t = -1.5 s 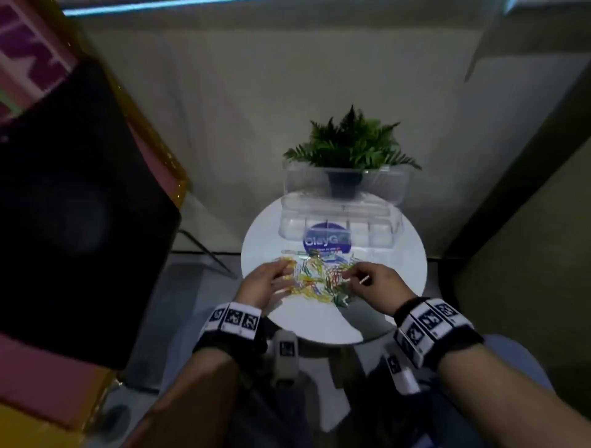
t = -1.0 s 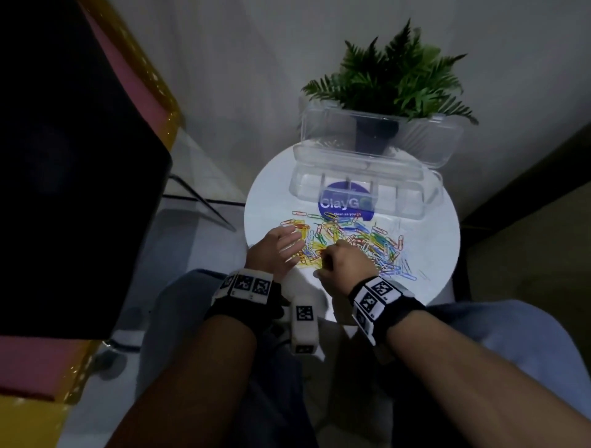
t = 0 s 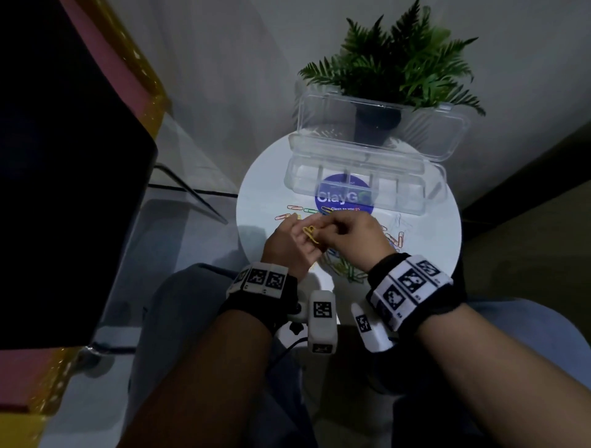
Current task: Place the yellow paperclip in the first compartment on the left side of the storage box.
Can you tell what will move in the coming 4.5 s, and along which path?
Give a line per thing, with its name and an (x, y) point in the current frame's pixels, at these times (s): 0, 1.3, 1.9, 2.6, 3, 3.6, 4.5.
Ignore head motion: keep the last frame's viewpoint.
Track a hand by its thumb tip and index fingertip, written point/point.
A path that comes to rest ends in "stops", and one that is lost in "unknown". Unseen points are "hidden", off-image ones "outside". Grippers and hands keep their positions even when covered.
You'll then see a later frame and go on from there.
bunch of yellow paperclips: (311, 235) (279, 240) (291, 242) (263, 220) (268, 219) (273, 220) (275, 221)
left hand: (298, 216)/(321, 216) (272, 219)/(299, 215) (287, 220)/(308, 221) (253, 203)/(278, 197) (258, 200)/(284, 195) (262, 201)/(287, 198) (268, 204)/(287, 201)
right hand: (317, 233)/(314, 229) (326, 250)/(321, 247) (302, 233)/(293, 230) (305, 254)/(302, 243) (298, 254)/(293, 232) (306, 240)/(312, 246) (290, 194)/(282, 192)

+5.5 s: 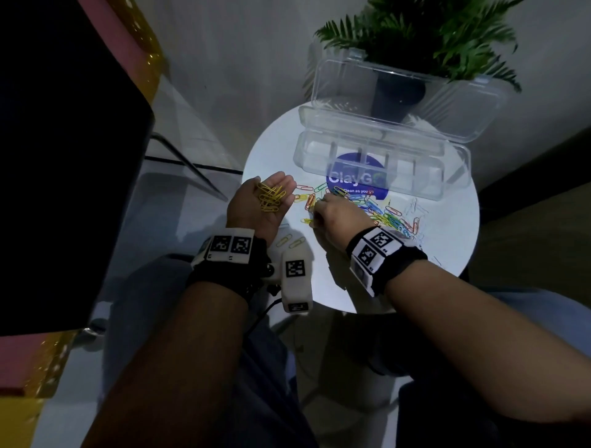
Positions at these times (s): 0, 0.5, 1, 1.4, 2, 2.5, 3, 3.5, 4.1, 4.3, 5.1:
bunch of yellow paperclips: (271, 196) (273, 198) (262, 200) (270, 200) (287, 201) (299, 202) (294, 203) (300, 203) (316, 205) (312, 203) (309, 206)
left hand: (261, 180)/(283, 174) (281, 189)/(294, 186) (257, 181)/(279, 177) (265, 181)/(288, 177) (282, 184)/(305, 182) (297, 184)/(320, 183) (290, 184)/(314, 182) (294, 186)/(317, 184) (313, 186)/(339, 184) (313, 183)/(337, 180) (306, 188)/(328, 186)
right hand: (318, 219)/(316, 216) (280, 194)/(276, 194) (299, 235)/(289, 231) (309, 234)/(308, 234) (326, 220)/(326, 224) (342, 172)/(341, 178) (340, 211)/(345, 211) (348, 205)/(350, 205) (333, 205)/(331, 199) (338, 188)/(331, 185) (353, 251)/(356, 248)

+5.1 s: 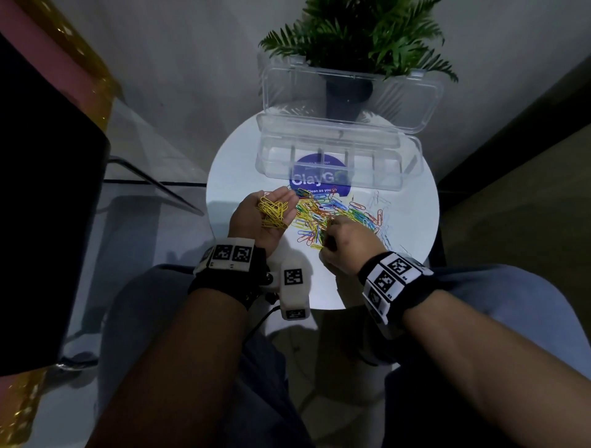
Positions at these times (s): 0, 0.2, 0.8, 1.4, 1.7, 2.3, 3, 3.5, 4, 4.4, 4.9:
bunch of yellow paperclips: (272, 212) (272, 211) (278, 213) (251, 211) (249, 212) (247, 211) (258, 213) (258, 212) (260, 212) (266, 210) (259, 156)
left hand: (268, 194)/(288, 189) (267, 194)/(289, 190) (279, 195)/(303, 187) (245, 193)/(266, 186) (243, 193)/(264, 187) (240, 193)/(261, 187) (248, 195)/(270, 189) (248, 195)/(271, 189) (251, 194)/(274, 190) (261, 195)/(278, 188) (246, 143)/(274, 132)
right hand: (322, 249)/(326, 246) (325, 246)/(328, 248) (288, 204)/(284, 200) (311, 226)/(308, 218) (302, 223)/(299, 214) (288, 210)/(289, 209) (295, 208)/(299, 201) (304, 193)/(306, 181) (309, 184)/(314, 186) (266, 187)/(264, 190) (323, 176)/(323, 162)

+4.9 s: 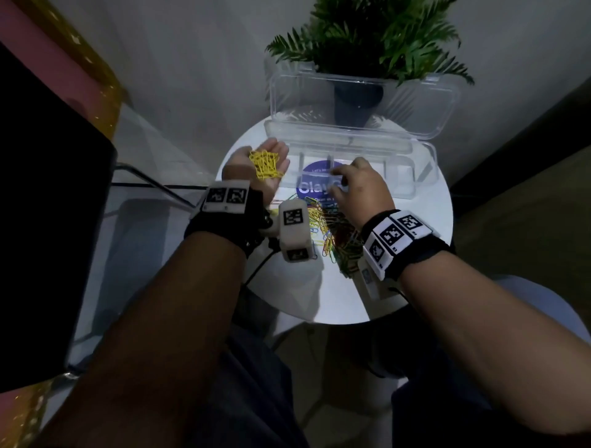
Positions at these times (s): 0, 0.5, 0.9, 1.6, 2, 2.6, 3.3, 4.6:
bunch of yellow paperclips: (265, 163) (289, 169) stops
left hand: (251, 152)/(280, 140) (290, 133)/(298, 117) (273, 152)/(285, 132) (233, 205)/(263, 207) (243, 206)/(269, 206) (220, 210)/(245, 203) (245, 209)/(268, 206) (255, 207)/(279, 205)
right hand: (330, 185)/(330, 171) (333, 182)/(334, 181) (324, 203)/(320, 204) (285, 229)/(290, 227) (291, 210)/(294, 215) (273, 216)/(271, 207) (259, 215)/(263, 218) (319, 218)/(323, 221)

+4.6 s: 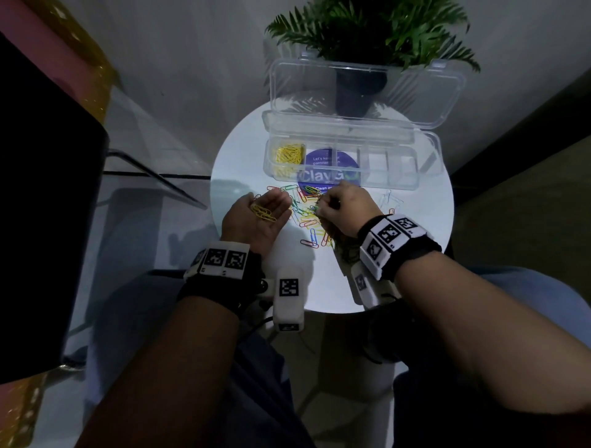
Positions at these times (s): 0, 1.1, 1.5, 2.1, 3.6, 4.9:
bunch of yellow paperclips: (262, 212) (262, 211) (262, 211) (285, 213) (269, 209) (264, 206)
left hand: (255, 195)/(281, 193) (254, 193)/(284, 191) (254, 192)/(282, 192) (276, 195)/(307, 193) (260, 192)/(290, 189) (252, 189)/(281, 183)
right hand: (320, 207)/(324, 210) (317, 211)/(312, 212) (317, 210)/(314, 212) (306, 207)/(301, 202) (320, 221)/(324, 220) (318, 196)/(320, 200)

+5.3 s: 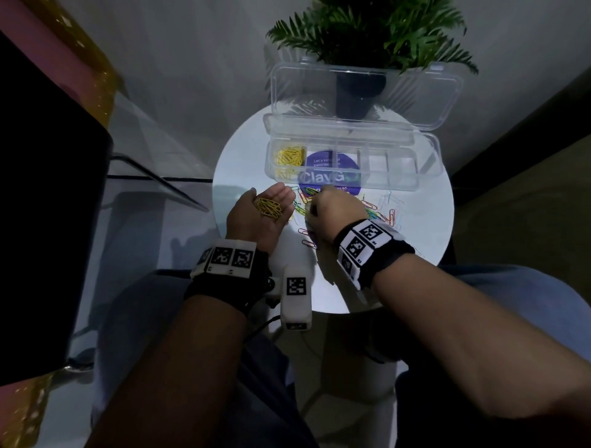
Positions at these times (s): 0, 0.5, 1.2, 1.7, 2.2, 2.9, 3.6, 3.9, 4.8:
bunch of yellow paperclips: (268, 207) (263, 207) (253, 207) (249, 206) (254, 206) (259, 206) (254, 205) (254, 205) (272, 211)
left hand: (256, 190)/(284, 186) (251, 190)/(283, 184) (241, 191)/(262, 188) (237, 189)/(259, 186) (241, 189)/(266, 185) (247, 188)/(272, 186) (241, 188)/(265, 185) (242, 187)/(258, 188) (264, 193)/(290, 190)
right hand: (310, 208)/(315, 206) (322, 209)/(326, 208) (296, 181)/(297, 183) (296, 213)/(302, 206) (318, 224)/(312, 218) (313, 223)/(316, 223) (314, 208)/(308, 204) (302, 203)/(293, 203) (306, 197)/(313, 199)

